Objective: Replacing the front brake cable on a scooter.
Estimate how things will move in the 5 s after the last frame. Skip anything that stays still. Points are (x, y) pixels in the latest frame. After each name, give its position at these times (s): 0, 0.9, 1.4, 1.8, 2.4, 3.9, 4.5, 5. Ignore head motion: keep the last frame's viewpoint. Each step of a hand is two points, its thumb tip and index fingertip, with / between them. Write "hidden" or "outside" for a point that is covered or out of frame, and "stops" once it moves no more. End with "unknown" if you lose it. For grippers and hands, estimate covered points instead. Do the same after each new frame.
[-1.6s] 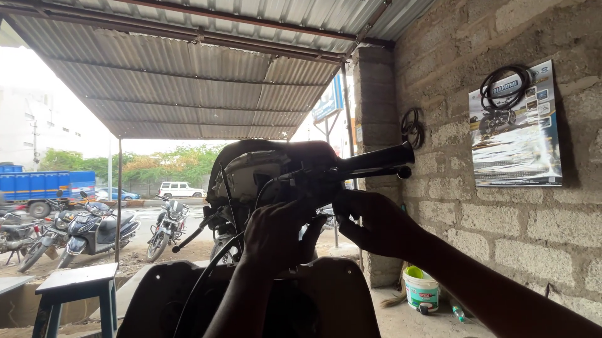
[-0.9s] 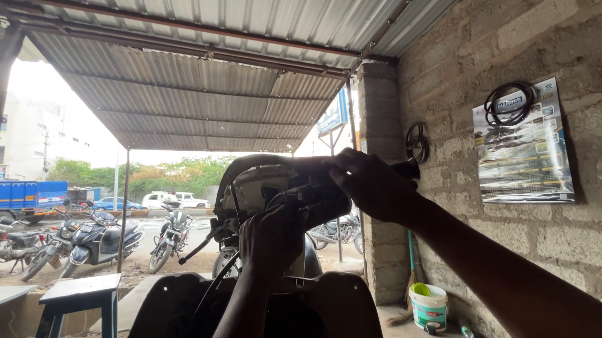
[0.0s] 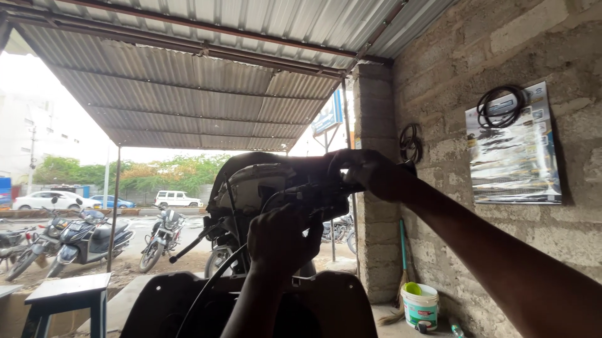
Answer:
black brake cable: (224, 266) (234, 266) (213, 243) (222, 249) (202, 227) (198, 264) (183, 278) (166, 267)
scooter handlebar assembly: (290, 192) (289, 193) (285, 194) (288, 191) (282, 189) (278, 191) (274, 192) (279, 189)
left hand: (318, 214)/(311, 216) (302, 219)/(301, 228) (327, 202)/(324, 198) (309, 204)/(305, 215) (340, 194)/(338, 193) (289, 209)/(287, 196) (277, 202)/(274, 204) (278, 206)/(268, 204)
right hand: (342, 181)/(333, 179) (322, 209)/(315, 177) (325, 205)/(326, 197) (325, 204)/(327, 187) (332, 203)/(335, 188) (329, 199)/(333, 186) (331, 204)/(333, 182) (328, 200)/(333, 179)

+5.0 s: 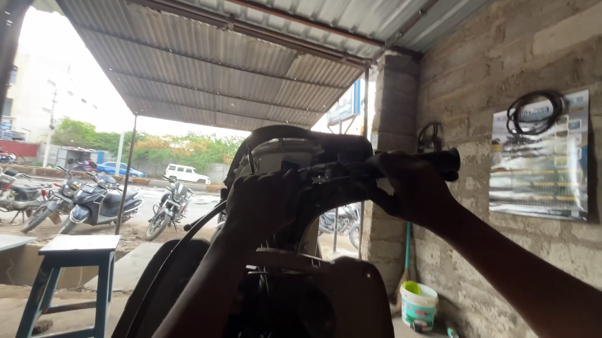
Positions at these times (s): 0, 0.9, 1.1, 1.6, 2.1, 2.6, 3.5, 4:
black brake cable: (188, 237) (217, 247) (218, 250) (220, 246) (222, 250) (225, 243) stops
left hand: (306, 187)/(295, 183) (307, 177)/(291, 183) (307, 178)/(285, 190) (312, 181)/(296, 188) (314, 181)/(289, 201) (307, 183)/(284, 199) stops
right hand: (361, 186)/(368, 165) (347, 183)/(356, 163) (349, 183)/(351, 153) (356, 175)/(371, 146) (358, 177)/(373, 164) (387, 176)/(406, 174) (396, 177)/(398, 173) (394, 174)/(403, 174)

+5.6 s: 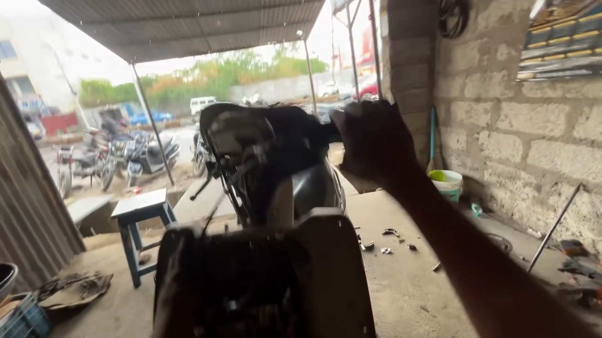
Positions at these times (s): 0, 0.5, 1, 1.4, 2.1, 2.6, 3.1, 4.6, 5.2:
black brake cable: (209, 223) (209, 223) (209, 223) (225, 215) (221, 207) (234, 231) (241, 245) (146, 298) (149, 236)
scooter handlebar assembly: (273, 143) (229, 30) (219, 33) (232, 3) (242, 20) (250, 17) (258, 21) outside outside
left hand: (227, 286)/(220, 258) (202, 327)/(214, 285) (200, 218)/(202, 208) (227, 217)/(230, 209) (230, 217)/(225, 220) (238, 232)/(223, 234) (243, 241)/(228, 247) unknown
right hand: (348, 147)/(341, 124) (347, 137)/(336, 94) (356, 156)/(341, 130) (363, 147)/(351, 129) (378, 151)/(355, 144) (344, 155)/(343, 143) (338, 151)/(340, 153) (323, 320)/(344, 237) outside

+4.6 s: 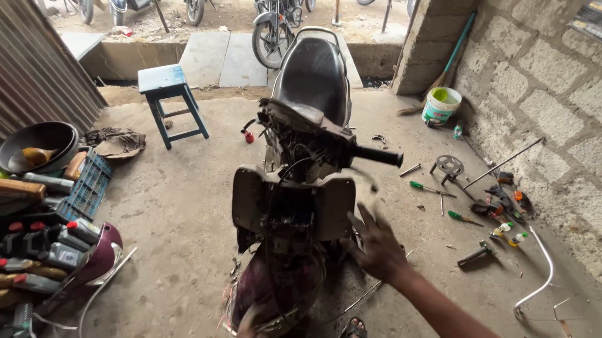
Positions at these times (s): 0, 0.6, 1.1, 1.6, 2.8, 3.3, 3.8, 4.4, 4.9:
black brake cable: (273, 211) (272, 189) (278, 184) (278, 171) (282, 171) (288, 179) (286, 172) (285, 176) (287, 169)
scooter handlebar assembly: (309, 133) (309, 133) (309, 133) (299, 119) (302, 123) (305, 124) (305, 118) stops
left hand: (275, 319)/(272, 298) (287, 250)/(303, 245) (291, 252)/(302, 256) (276, 174)/(280, 176) (277, 158)/(265, 159) (279, 165)/(276, 164) (281, 166)/(281, 162) (280, 157)/(249, 142) (268, 140)/(259, 142)
right hand: (342, 239)/(349, 210) (313, 283)/(311, 252) (352, 143)/(364, 124) (369, 155)/(366, 145) (367, 145)/(374, 150) (369, 150)/(377, 153) (320, 209)/(321, 200) (324, 205)/(320, 203) (329, 206)/(330, 203)

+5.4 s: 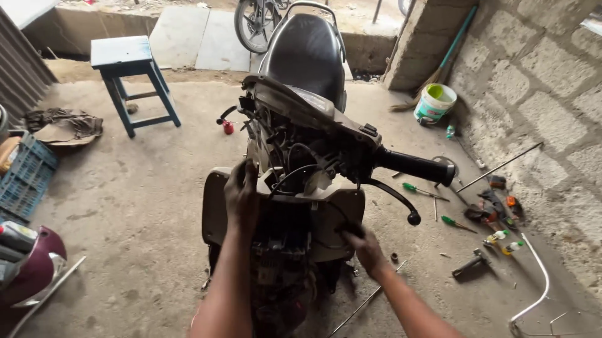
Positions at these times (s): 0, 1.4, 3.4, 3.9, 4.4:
black brake cable: (331, 207) (301, 259) (299, 190) (295, 189) (275, 188)
left hand: (252, 162)/(255, 158) (291, 270)/(289, 249) (318, 191)/(311, 193) (317, 196)/(310, 209) (303, 196)/(277, 207)
right hand: (343, 229)/(336, 225) outside/(300, 293) unknown

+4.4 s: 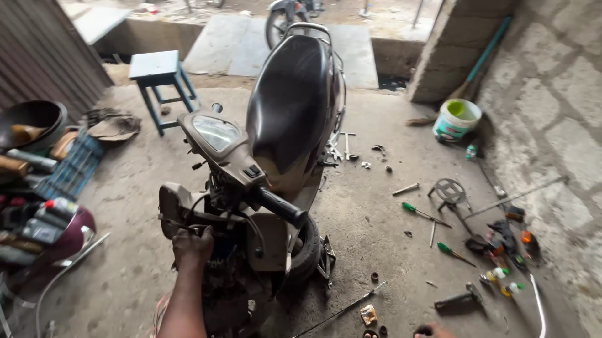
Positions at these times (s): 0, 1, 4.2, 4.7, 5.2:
black brake cable: (193, 216) (183, 274) hidden hidden hidden
pair of worn tyres: (304, 252) (304, 252) (350, 275) (442, 331) outside
left hand: (210, 226)/(188, 233) (253, 301)/(246, 309) (351, 293)/(358, 300) unknown
right hand: (412, 336)/(412, 334) (438, 313)/(439, 315) unknown

